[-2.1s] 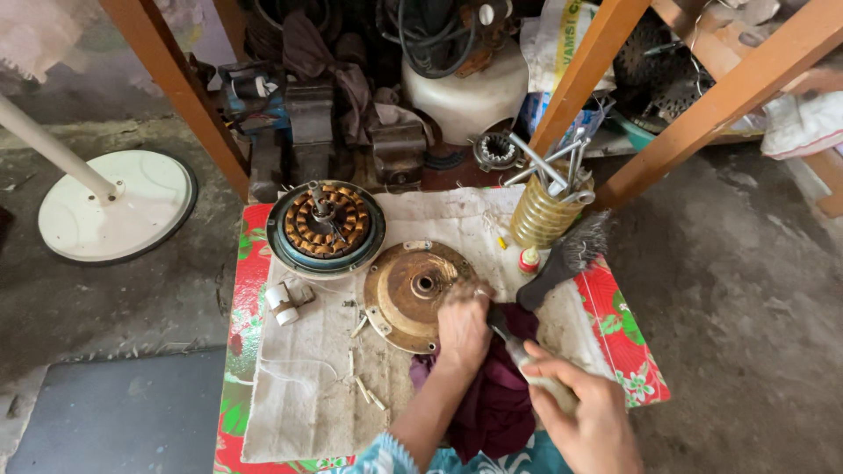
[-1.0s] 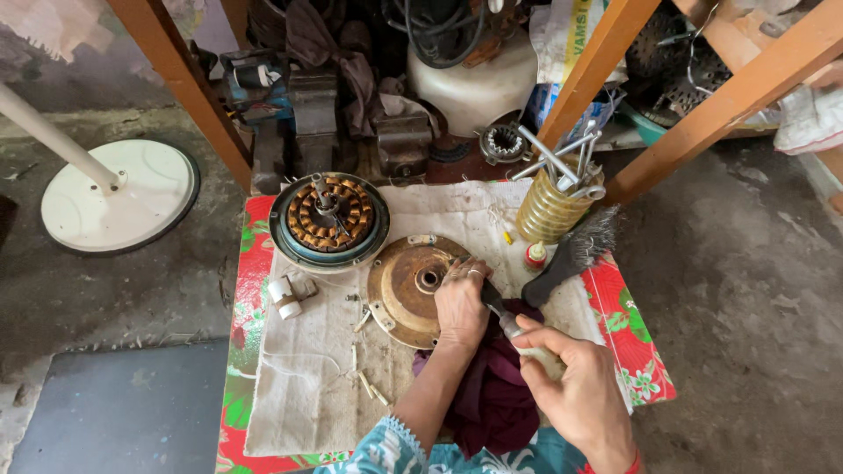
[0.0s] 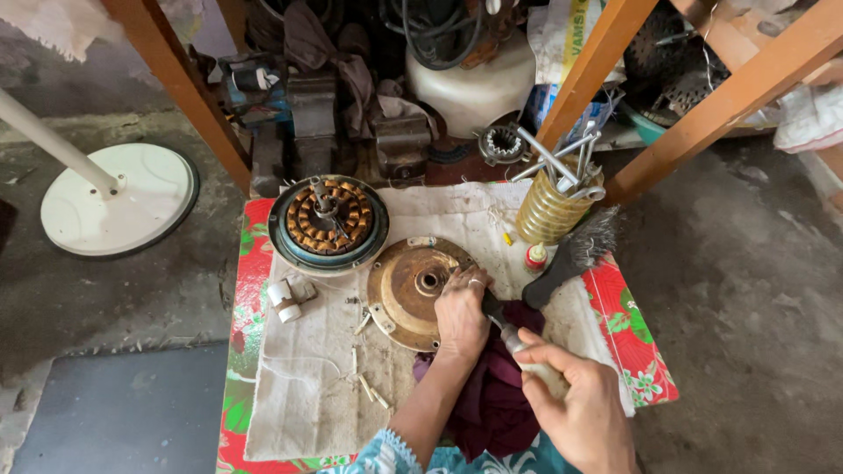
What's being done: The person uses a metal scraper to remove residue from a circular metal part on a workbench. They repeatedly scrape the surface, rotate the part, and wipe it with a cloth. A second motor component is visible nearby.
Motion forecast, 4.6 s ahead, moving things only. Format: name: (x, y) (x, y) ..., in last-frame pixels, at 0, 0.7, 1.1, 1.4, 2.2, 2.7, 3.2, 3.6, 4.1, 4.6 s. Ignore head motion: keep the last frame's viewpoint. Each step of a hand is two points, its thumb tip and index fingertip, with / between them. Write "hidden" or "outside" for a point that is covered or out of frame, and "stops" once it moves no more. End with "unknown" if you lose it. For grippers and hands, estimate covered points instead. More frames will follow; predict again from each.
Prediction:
round rusty metal motor cover: (424, 292) (427, 297) (426, 296) (442, 289) (432, 303) stops
metal scraper with cream handle: (511, 338) (532, 323) (532, 318) (533, 322) (538, 320) (534, 319) (541, 377) (531, 395) (523, 376) (514, 354)
left hand: (484, 294)/(488, 279) (405, 289)/(354, 286) (412, 286)/(376, 288) (425, 273)/(386, 263) (439, 239)/(443, 235) (454, 245)/(456, 235) (522, 361)/(518, 300) (500, 369)/(504, 329) (491, 348)/(496, 314) (486, 332)/(492, 302)
right hand: (529, 370)/(524, 350) (559, 357)/(550, 332) (560, 355)/(549, 328) (555, 356)/(546, 329) (563, 358)/(554, 330) (557, 363)/(551, 330) (583, 427)/(574, 392) (551, 441)/(557, 427) (546, 416)/(546, 400) (531, 387)/(534, 375)

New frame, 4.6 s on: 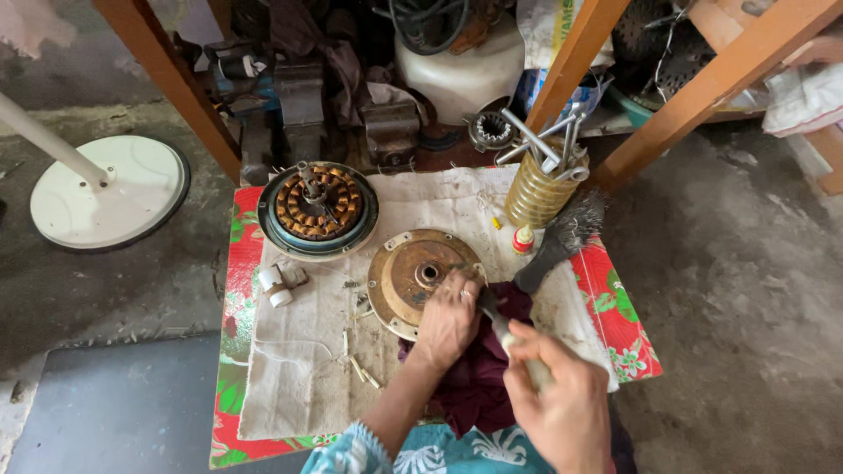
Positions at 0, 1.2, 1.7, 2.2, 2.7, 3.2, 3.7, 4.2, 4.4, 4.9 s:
metal scraper with cream handle: (502, 329) (509, 353) (510, 351) (513, 342) (516, 349) (517, 349) (520, 348) (510, 344) (506, 330) (508, 341)
right hand: (517, 360)/(520, 348) (529, 390)/(529, 377) (528, 384)/(529, 371) (532, 372)/(534, 361) (536, 380)/(537, 369) (539, 383)/(540, 372) (539, 380)/(544, 371) (529, 376)/(532, 365) (524, 362)/(527, 349) (526, 370)/(530, 357)

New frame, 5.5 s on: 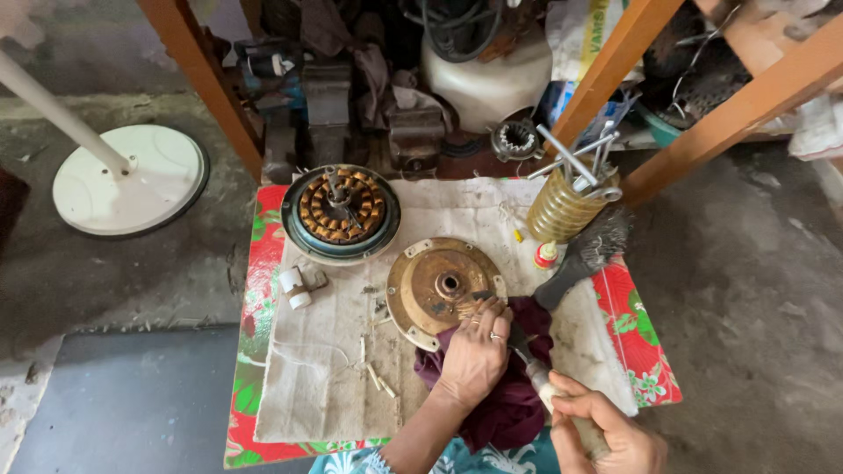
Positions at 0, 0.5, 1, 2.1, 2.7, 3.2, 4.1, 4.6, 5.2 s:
metal scraper with cream handle: (537, 374) (542, 370) (545, 371) (538, 366) (537, 374) (540, 367) (539, 384) (543, 390) (542, 371)
right hand: (560, 411)/(557, 401) (565, 399)/(565, 395) (572, 405)/(570, 403) (565, 402)/(564, 396) (563, 417)/(562, 409) (565, 403)/(563, 398) (561, 425)/(561, 416) (566, 423)/(565, 421) (569, 406)/(568, 398)

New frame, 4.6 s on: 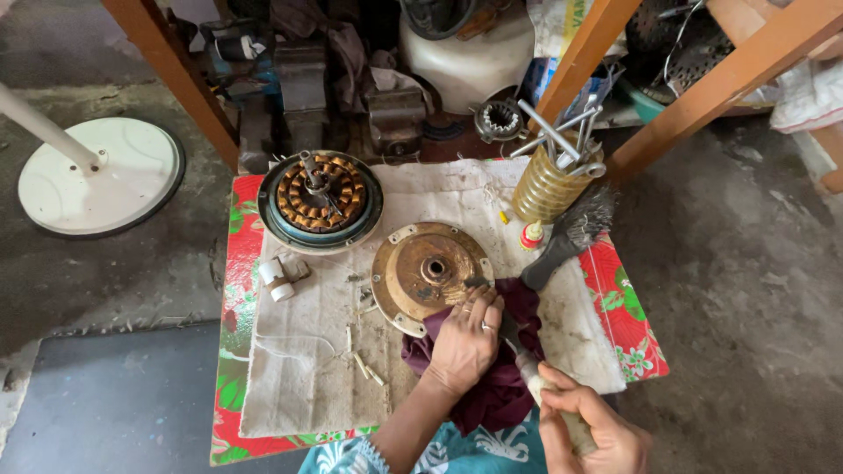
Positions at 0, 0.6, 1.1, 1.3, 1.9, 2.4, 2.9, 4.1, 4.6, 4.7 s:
round rusty metal motor cover: (432, 279) (432, 279) (432, 279) (432, 279) (432, 279) (427, 271) (427, 275) (423, 263) stops
metal scraper with cream handle: (527, 367) (525, 349) (515, 338) (522, 371) (532, 315) (539, 282) (512, 194) (502, 188) (507, 208) (507, 191)
left hand: (490, 322)/(496, 295) (489, 313)/(493, 288) (483, 303)/(486, 280) (489, 325)/(494, 298) (492, 310)/(487, 277) (451, 315)/(439, 269) (456, 332)/(406, 247) (457, 306)/(388, 239) stops
right hand: (550, 399)/(548, 397) (552, 382)/(551, 374) (538, 378)/(540, 368) (542, 412)/(543, 407) (496, 344)/(518, 279) (491, 276)/(492, 255) (472, 231)/(477, 229) (467, 244)/(470, 240) (470, 257)/(472, 246) (469, 253)/(474, 244)

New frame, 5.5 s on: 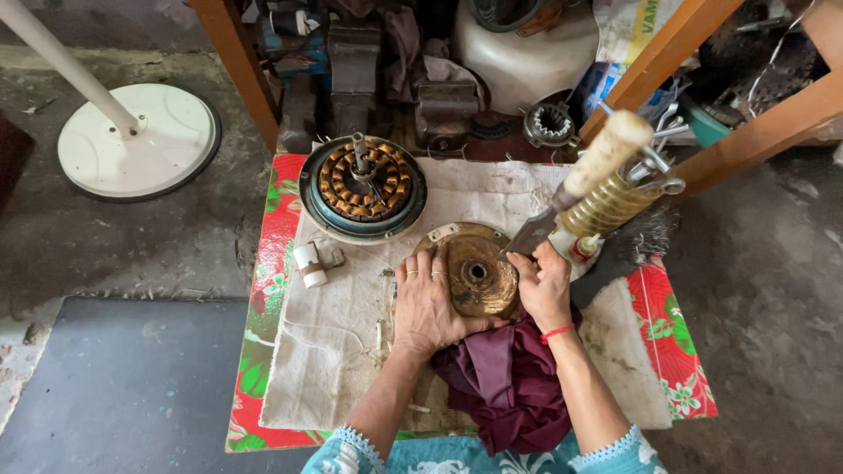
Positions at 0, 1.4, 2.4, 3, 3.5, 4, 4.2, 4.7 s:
round rusty metal motor cover: (468, 275) (470, 277) (471, 279) (471, 284) (471, 285) (467, 284) (473, 284) (530, 207)
metal scraper with cream handle: (560, 201) (551, 179) (554, 180) (552, 186) (568, 197) (555, 261) (568, 265) (596, 262)
left hand: (503, 326)/(436, 242) (506, 330)/(439, 245) (506, 333)/(440, 248) (506, 331)/(439, 247) (497, 311)/(436, 249) (427, 234)/(415, 243) (429, 240)/(427, 248) (517, 221)/(517, 206)
right hand: (512, 253)/(519, 246) (515, 258)/(536, 266) (515, 269)/(530, 275) (516, 272)/(538, 281) (521, 282)/(541, 295) (548, 285)/(563, 298) (562, 286)/(574, 295) (572, 285)/(579, 287)

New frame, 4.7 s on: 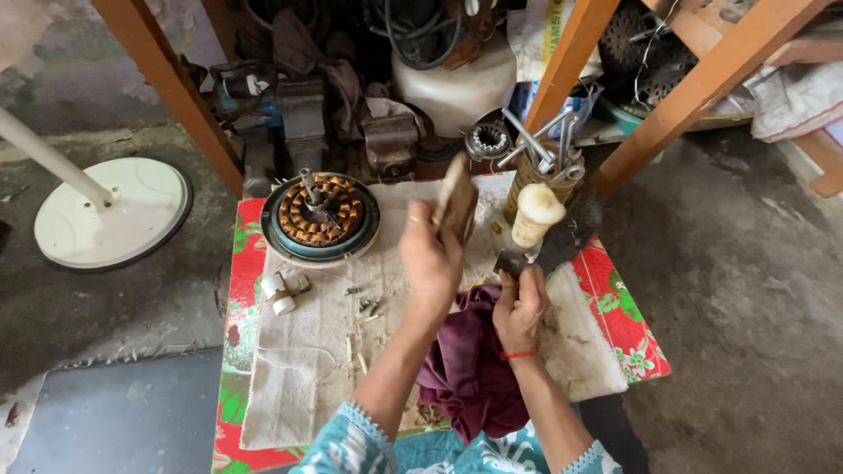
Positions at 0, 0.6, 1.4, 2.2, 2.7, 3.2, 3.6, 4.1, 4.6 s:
round rusty metal motor cover: (454, 208) (429, 285) stops
metal scraper with cream handle: (522, 248) (575, 269) (481, 179) (461, 167) stops
left hand: (441, 219)/(437, 206) (379, 270)/(375, 276) (461, 318)/(404, 252) (459, 315)/(404, 250) stops
right hand: (506, 271)/(511, 271) (512, 272)/(518, 268) (469, 247)/(488, 256) (459, 238)/(467, 232) (463, 239)/(476, 240) stops

